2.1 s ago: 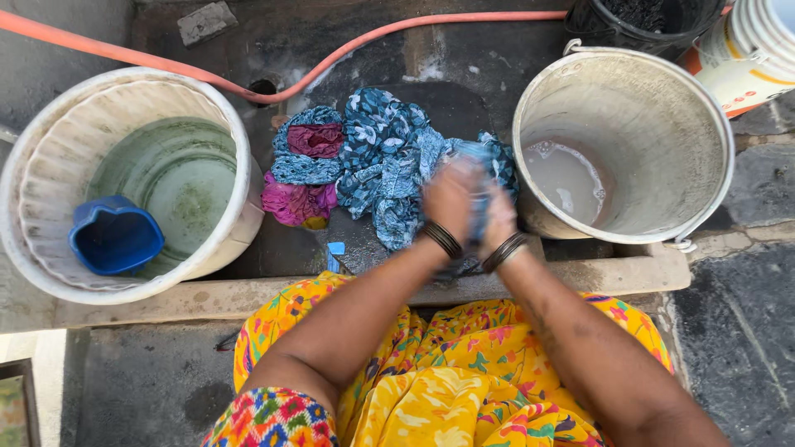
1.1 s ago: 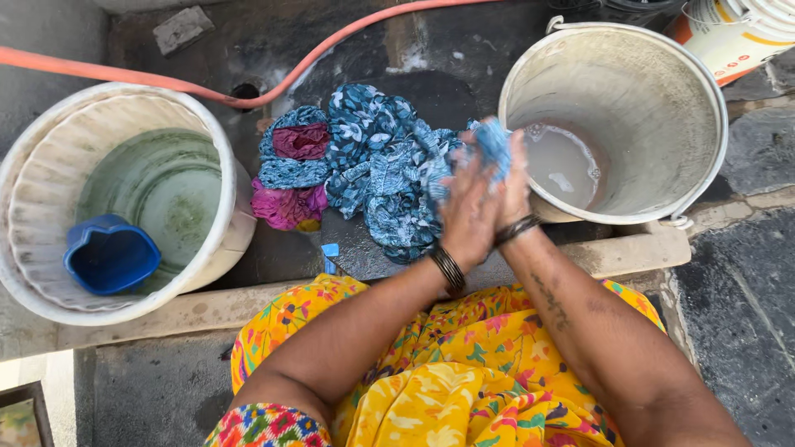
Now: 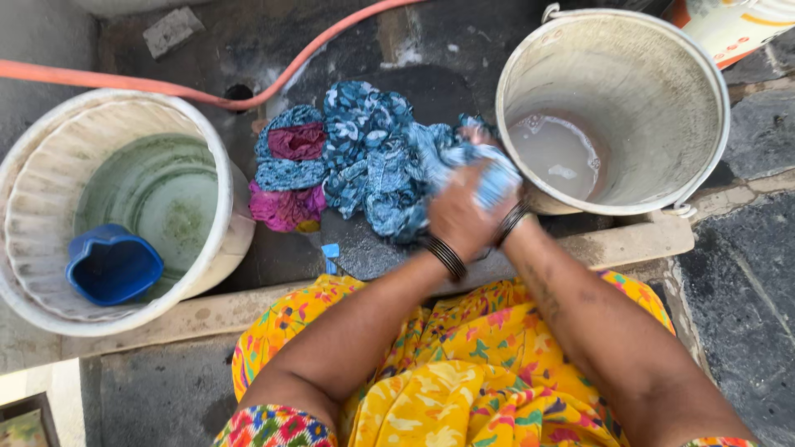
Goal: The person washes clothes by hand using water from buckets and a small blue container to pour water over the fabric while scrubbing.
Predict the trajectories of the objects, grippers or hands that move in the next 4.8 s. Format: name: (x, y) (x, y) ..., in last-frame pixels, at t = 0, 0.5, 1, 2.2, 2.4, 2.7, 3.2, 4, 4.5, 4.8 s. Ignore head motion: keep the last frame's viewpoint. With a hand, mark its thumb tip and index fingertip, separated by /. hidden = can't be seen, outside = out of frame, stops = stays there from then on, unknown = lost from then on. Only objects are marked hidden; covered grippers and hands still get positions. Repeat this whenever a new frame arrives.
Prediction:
blue floral-patterned garment: (410, 164) (413, 163) (459, 160) (414, 156) (413, 158) (438, 156) (442, 159) (409, 156) (431, 158) (417, 163)
left hand: (500, 194)/(475, 165) (453, 149)/(422, 144) (443, 198)/(433, 188) (451, 186)/(429, 169) (483, 187)/(455, 156) (445, 170)/(433, 147) (459, 190)/(457, 183) (500, 197)/(465, 136) (368, 145)/(370, 138) (486, 217)/(477, 179)
right hand: (487, 153)/(460, 149) (466, 155)/(448, 157) (556, 93)/(534, 94) (454, 165)/(433, 167) (467, 150)/(439, 152) (493, 111)/(463, 113) (482, 132)/(466, 124) (467, 128)/(450, 139) (487, 112)/(452, 110) (472, 140)/(450, 135)

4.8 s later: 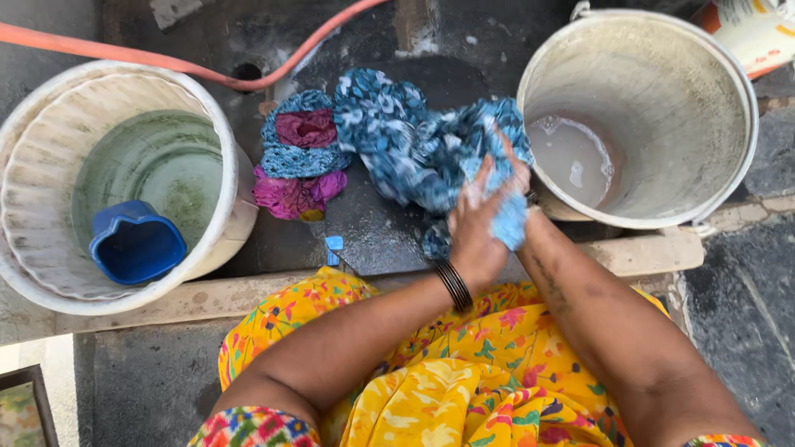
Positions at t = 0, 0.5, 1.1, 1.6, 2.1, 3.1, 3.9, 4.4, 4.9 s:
blue floral-patterned garment: (437, 151) (439, 149) (441, 157) (460, 153) (471, 145) (448, 157) (429, 170) (443, 163) (435, 169)
left hand: (503, 213)/(499, 174) (513, 217)/(494, 164) (465, 155)/(461, 140) (433, 159)/(410, 97) (489, 173)/(468, 137) (481, 164)/(460, 123) (366, 112)/(364, 98) (389, 140)/(394, 127) (454, 145)/(453, 133)
right hand: (496, 133)/(473, 126) (499, 152)/(471, 146) (481, 149)/(457, 146) (510, 112)/(487, 108) (498, 141)/(469, 138) (489, 156)/(471, 137) (452, 187)/(480, 143) (512, 119)/(544, 110) (479, 161)/(460, 156)

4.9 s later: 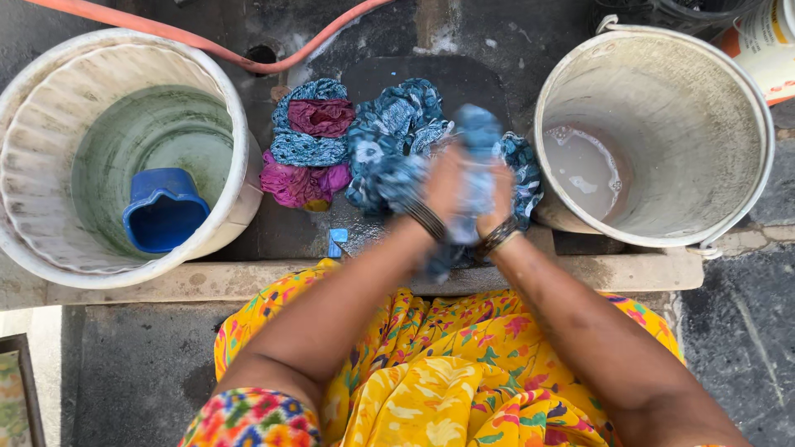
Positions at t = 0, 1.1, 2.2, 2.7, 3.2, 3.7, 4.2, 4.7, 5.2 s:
blue floral-patterned garment: (441, 168) (487, 154) (460, 147) (473, 155) (502, 148) (451, 148) (486, 155) (471, 157) (467, 147)
left hand: (462, 144)/(461, 133) (469, 215)/(442, 146) (503, 179)/(482, 146) (472, 144)/(439, 75) (406, 140)/(410, 133) (417, 99)/(422, 92) (433, 168)/(423, 141) (533, 190)/(511, 150) (552, 187)/(533, 131)
right hand: (485, 162)/(466, 157) (608, 80)/(555, 64) (514, 134)/(475, 138) (511, 115)/(488, 114) (577, 105)/(537, 95) (493, 173)/(519, 147) (565, 103)/(539, 94) (529, 148)/(492, 124) (552, 122)/(513, 105)

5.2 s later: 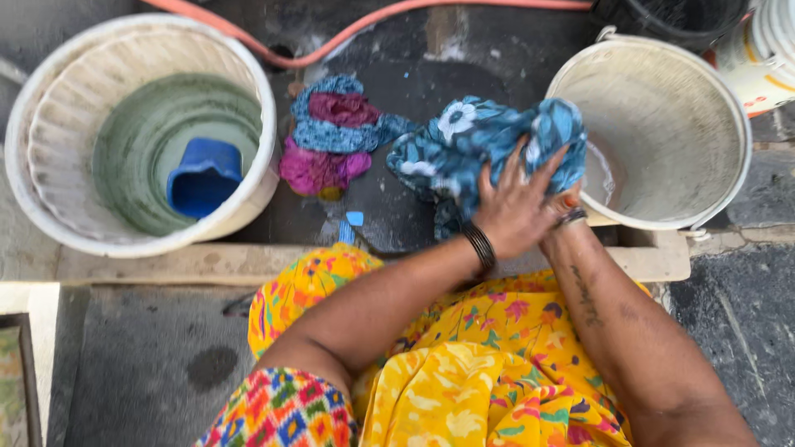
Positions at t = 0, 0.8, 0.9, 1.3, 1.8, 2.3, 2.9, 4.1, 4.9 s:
blue floral-patterned garment: (484, 151) (461, 162) (496, 175) (464, 176) (496, 178) (491, 173) (469, 173) (472, 172) (479, 185)
left hand: (566, 196)/(551, 140) (468, 141)/(465, 124) (503, 175)/(481, 152) (487, 138)/(447, 107) (569, 227)/(557, 163) (513, 153)/(504, 122) (537, 172)/(509, 165) (547, 200)/(527, 179) (477, 132)/(477, 118)
right hand: (569, 134)/(532, 114) (494, 165)/(475, 160) (512, 160)/(486, 154) (442, 202)/(456, 185) (566, 143)/(543, 130) (520, 161)/(482, 154) (517, 150)/(499, 151) (524, 135)/(518, 139) (483, 170)/(481, 170)

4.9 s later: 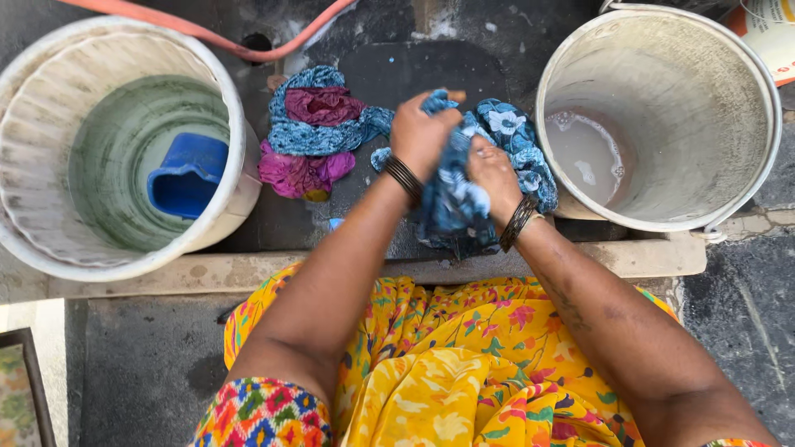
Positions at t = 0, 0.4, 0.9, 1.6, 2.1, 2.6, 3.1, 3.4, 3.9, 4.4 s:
blue floral-patterned garment: (470, 168) (429, 159) (488, 160) (462, 164) (475, 153) (469, 135) (509, 150) (489, 144) (477, 156) (476, 159)
left hand: (460, 114)/(461, 98) (332, 48)/(344, 56) (479, 103)/(464, 90) (509, 153)/(497, 132) (525, 172)/(509, 139) (402, 44)/(388, 46) (498, 143)/(476, 80) (468, 94)/(459, 63) (477, 122)/(457, 106) (462, 117)/(448, 112)
right hand: (474, 151)/(472, 152) (440, 195)/(440, 182) (481, 137)/(466, 136) (505, 112)/(495, 112) (505, 127)/(475, 134) (534, 136)/(518, 91) (536, 126)/(543, 101) (492, 130)/(498, 106) (475, 137)/(468, 122) (489, 135)/(476, 127)

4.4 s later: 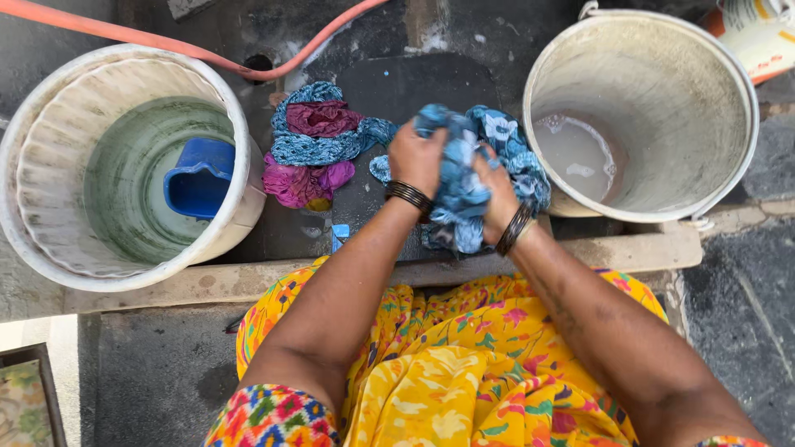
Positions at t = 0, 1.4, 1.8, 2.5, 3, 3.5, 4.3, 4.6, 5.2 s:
blue floral-patterned garment: (470, 171) (440, 153) (462, 165) (468, 168) (455, 172) (456, 170) (455, 164) (425, 160) (447, 168)
left hand: (454, 133)/(441, 128) (393, 103)/(408, 105) (474, 162)/(463, 129) (452, 118)/(434, 116) (484, 168)/(476, 134) (491, 167)/(466, 154) (401, 89)/(385, 95) (343, 87)/(322, 64) (400, 135)/(400, 109)
right hand: (480, 149)/(469, 141) (469, 161)/(458, 137) (507, 152)/(467, 145) (492, 158)/(462, 158) (495, 151)/(465, 137) (500, 139)/(479, 126) (450, 183)/(437, 184) (468, 177)/(503, 140) (472, 160)/(470, 123)

